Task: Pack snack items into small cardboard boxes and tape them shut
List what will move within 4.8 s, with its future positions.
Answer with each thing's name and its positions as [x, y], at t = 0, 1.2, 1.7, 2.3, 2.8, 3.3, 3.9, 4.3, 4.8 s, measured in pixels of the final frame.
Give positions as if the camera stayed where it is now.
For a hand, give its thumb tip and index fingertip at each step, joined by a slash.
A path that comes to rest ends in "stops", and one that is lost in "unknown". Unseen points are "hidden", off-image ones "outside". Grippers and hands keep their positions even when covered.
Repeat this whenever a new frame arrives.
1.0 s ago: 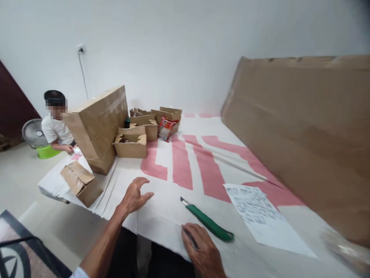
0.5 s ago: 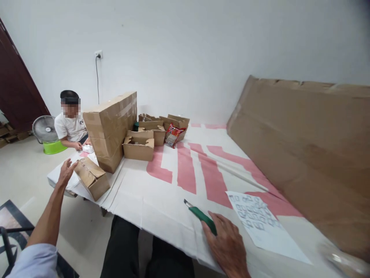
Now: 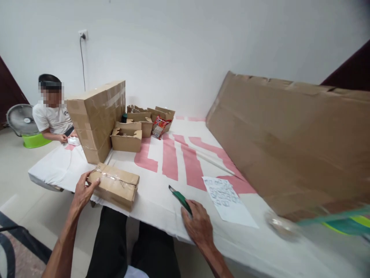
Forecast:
small taped cardboard box: [114, 186] [154, 207] [148, 199] [134, 189] [135, 190] [137, 191] stops
left hand: [98, 180]/[94, 173] [128, 227]/[125, 187] [130, 225]/[120, 184] [129, 213]/[116, 178] [143, 212]/[126, 177] [141, 208]/[127, 177] [138, 204]/[129, 178] [140, 205]/[129, 178] [143, 208]/[130, 178]
right hand: [184, 208]/[184, 200] [186, 212]/[186, 203] [185, 211]/[185, 203] [168, 197]/[164, 192] [133, 188]/[131, 189] stops

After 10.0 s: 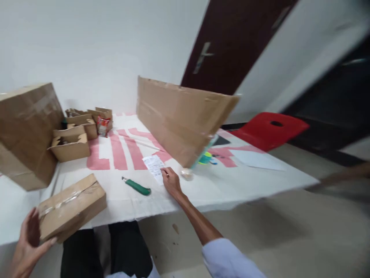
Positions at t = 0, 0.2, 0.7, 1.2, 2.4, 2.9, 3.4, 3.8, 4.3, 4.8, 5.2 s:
small taped cardboard box: hidden [69, 211] [64, 219] [63, 226] [66, 246] [60, 237] [67, 230] [69, 224] [79, 214] [76, 225] [78, 229]
green utility knife: [137, 186] [137, 186] [133, 190] [101, 196] [73, 210] [67, 209] [66, 206] [119, 162] [123, 179] [128, 197] [128, 197]
right hand: [161, 171]/[157, 171] [140, 185]/[138, 185] [137, 193]/[137, 192] [103, 197]/[100, 197] [75, 211]/[79, 208] [73, 204]/[73, 207] [72, 203]/[77, 203] [119, 168]/[118, 167] [109, 194]/[105, 187] [109, 230]/[110, 231] [96, 214]/[89, 209]

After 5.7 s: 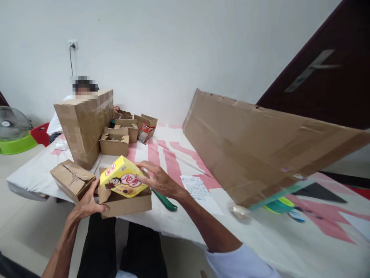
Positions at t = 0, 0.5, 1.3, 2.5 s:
small taped cardboard box: [125, 201] [140, 198] stops
yellow snack box: [123, 178] [133, 171] [121, 147] [124, 130]
left hand: [108, 206]/[103, 176] [111, 183]/[110, 168] [116, 151]/[112, 153] [111, 135]/[112, 133]
right hand: [136, 177]/[131, 169] [142, 161]/[135, 157] [131, 148]/[129, 145] [144, 133]/[140, 124]

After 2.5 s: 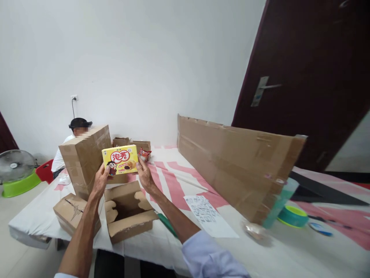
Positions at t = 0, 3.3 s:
right hand: [136, 161]/[133, 153] [179, 239]/[174, 227]

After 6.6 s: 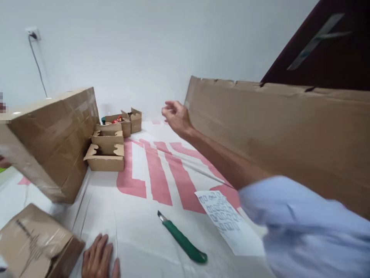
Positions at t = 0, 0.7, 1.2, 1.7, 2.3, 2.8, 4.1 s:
small taped cardboard box: [38, 246] [38, 246] [46, 257] [100, 259] [127, 267] [128, 270] [134, 274]
right hand: [160, 113]/[160, 107] [177, 249]/[172, 234] [177, 244]/[173, 232] [177, 245]/[174, 233] [177, 246]/[175, 234] outside/[175, 259] outside

